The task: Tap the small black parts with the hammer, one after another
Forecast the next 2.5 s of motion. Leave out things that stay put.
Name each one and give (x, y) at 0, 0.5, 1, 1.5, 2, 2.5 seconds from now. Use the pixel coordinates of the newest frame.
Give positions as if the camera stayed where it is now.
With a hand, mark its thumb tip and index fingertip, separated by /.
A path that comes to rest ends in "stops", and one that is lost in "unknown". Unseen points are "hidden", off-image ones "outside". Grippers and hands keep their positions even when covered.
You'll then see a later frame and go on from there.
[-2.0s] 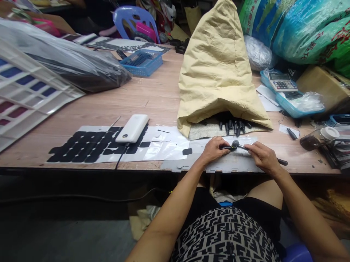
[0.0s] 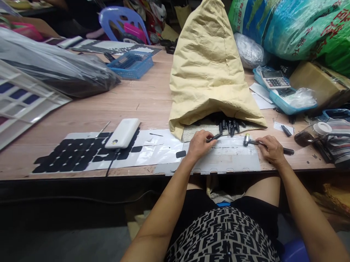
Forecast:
small hammer with black handle: (268, 146) (262, 147) (249, 151) (261, 148) (271, 145) (271, 145)
small black part: (214, 138) (223, 148) (221, 146) (224, 147) (223, 151) hidden
left hand: (216, 140)/(214, 139) (223, 150)/(223, 146) (223, 149)/(225, 145) (223, 149)/(224, 146) (224, 156)/(225, 152) (232, 178)/(232, 169)
right hand: (260, 144)/(256, 141) (254, 146)/(248, 142) (241, 149)/(234, 147) (252, 146)/(246, 142) (263, 142)/(259, 138) (263, 142)/(259, 138)

